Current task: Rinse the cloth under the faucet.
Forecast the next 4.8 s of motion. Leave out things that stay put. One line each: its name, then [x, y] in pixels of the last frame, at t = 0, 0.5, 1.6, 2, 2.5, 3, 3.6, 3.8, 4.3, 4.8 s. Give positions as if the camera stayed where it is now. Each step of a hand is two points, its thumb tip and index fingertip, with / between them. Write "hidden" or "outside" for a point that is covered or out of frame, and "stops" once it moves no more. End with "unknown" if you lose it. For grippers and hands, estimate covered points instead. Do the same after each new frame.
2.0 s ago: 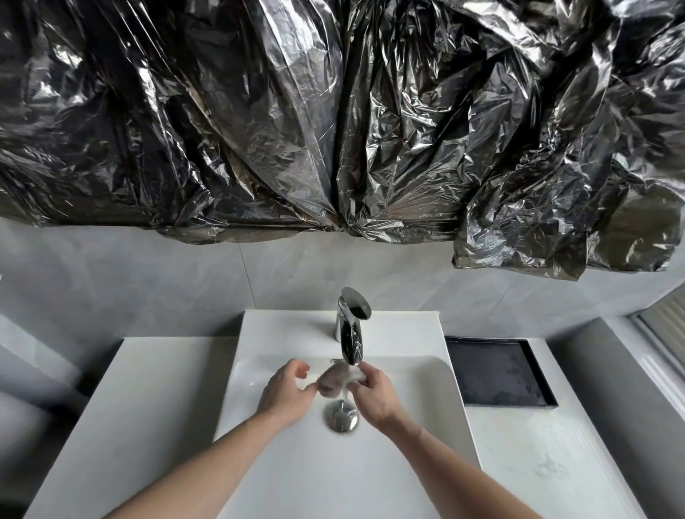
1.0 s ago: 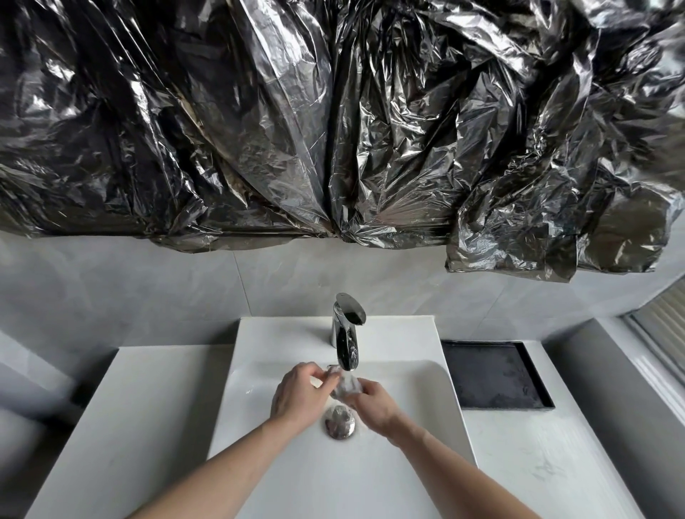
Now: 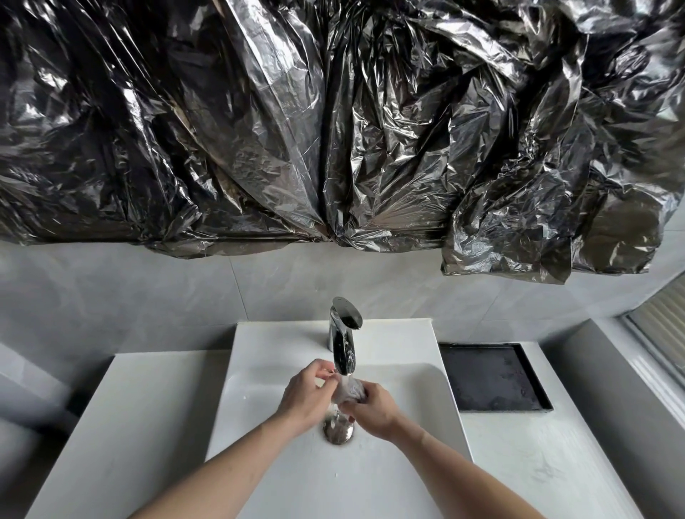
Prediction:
small gray cloth: [348, 391] [342, 394] [357, 392] [344, 394] [356, 401] [355, 398] [376, 424] [371, 412] [357, 414] [346, 415]
left hand: [338, 376]/[337, 377] [339, 376]/[330, 385] [321, 397]/[341, 386] [307, 402]/[325, 389] [324, 375]/[340, 346] [334, 367]/[358, 315] [334, 435]/[379, 389] [339, 457]/[385, 405] [324, 393]/[330, 389] [322, 424]/[326, 421]
right hand: [348, 409]/[343, 410] [336, 406]/[342, 402] [342, 406]/[350, 408] [331, 401]/[335, 414] [345, 425]/[351, 416] [344, 399]/[347, 413] [366, 457]/[379, 446] [352, 463]/[364, 442] [353, 412]/[354, 422] [359, 422]/[352, 430]

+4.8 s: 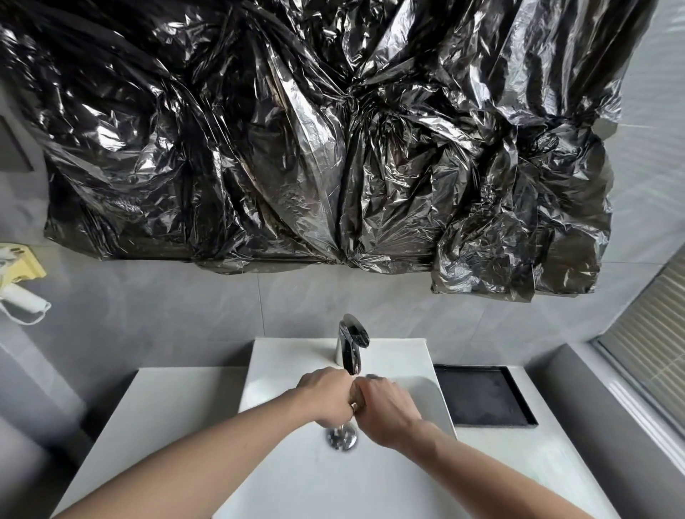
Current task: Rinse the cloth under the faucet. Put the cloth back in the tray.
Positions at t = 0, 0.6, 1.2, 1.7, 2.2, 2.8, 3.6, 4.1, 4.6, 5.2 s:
small gray cloth: [355, 398] [360, 381] hidden hidden hidden hidden [349, 424] [344, 463] [353, 464] outside
left hand: [337, 404]/[339, 405] [333, 393]/[345, 377] [340, 426]/[344, 415] [338, 407]/[375, 368] [331, 381]/[339, 380] [342, 407]/[342, 406] [344, 436]/[338, 430] [331, 456]/[315, 468] [297, 459]/[313, 460] [348, 500]/[346, 509]
right hand: [367, 405]/[361, 409] [342, 423]/[367, 399] [381, 394]/[365, 396] [356, 421]/[373, 389] [361, 402]/[357, 407] [366, 397]/[354, 403] [355, 443]/[356, 414] [374, 453]/[378, 496] [399, 460]/[379, 460] outside

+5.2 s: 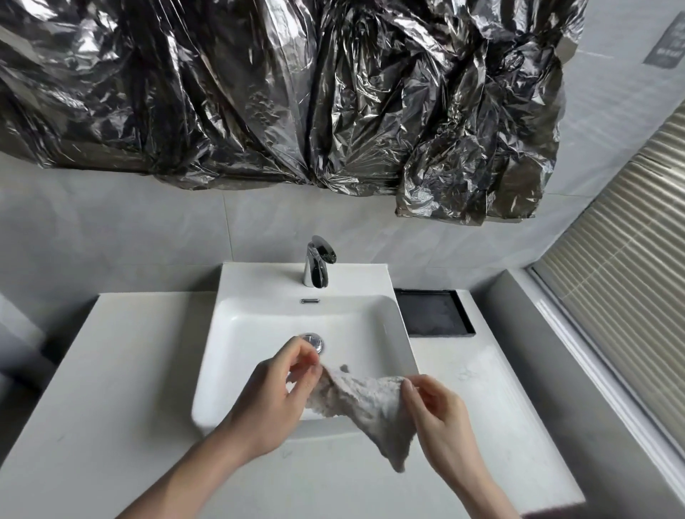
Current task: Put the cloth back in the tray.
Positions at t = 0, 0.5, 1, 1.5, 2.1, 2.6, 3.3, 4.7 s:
small gray cloth: [369, 409] [402, 401] [518, 433] [503, 393] [495, 441] [489, 440] [477, 438] [481, 409]
left hand: [318, 366]/[317, 371] [448, 397]/[421, 406] [506, 382]/[498, 387] [492, 365]/[481, 370] [460, 460]/[456, 467] [446, 421]/[445, 409] [458, 460]/[463, 440] [467, 426]/[469, 408]
right hand: [406, 382]/[397, 394] [414, 440]/[415, 425] [529, 402]/[537, 414] [554, 385]/[537, 385] [547, 466]/[551, 473] [524, 417]/[513, 413] [512, 429]/[516, 436] [491, 403]/[484, 407]

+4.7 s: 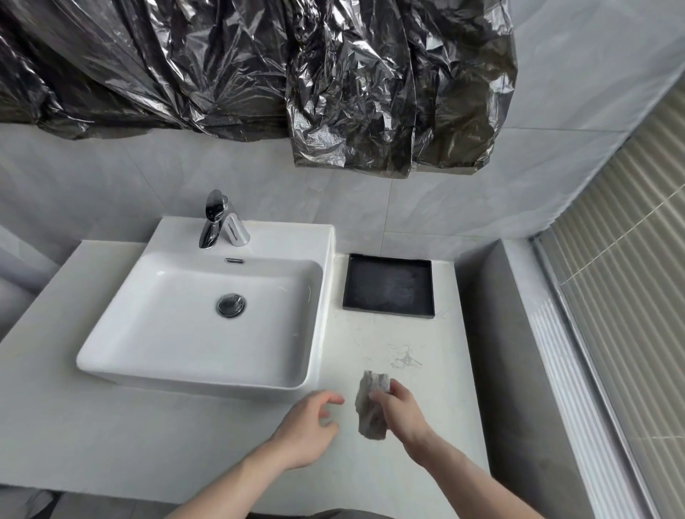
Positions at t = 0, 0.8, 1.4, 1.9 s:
small gray cloth: [372, 405] [386, 322] [392, 276] [392, 277]
left hand: [332, 421]/[344, 402] [377, 314]/[372, 308] [368, 297]/[378, 280] [360, 311]/[373, 292]
right hand: [375, 402]/[371, 404] [408, 324]/[400, 314] [408, 301]/[403, 277] [404, 317]/[399, 290]

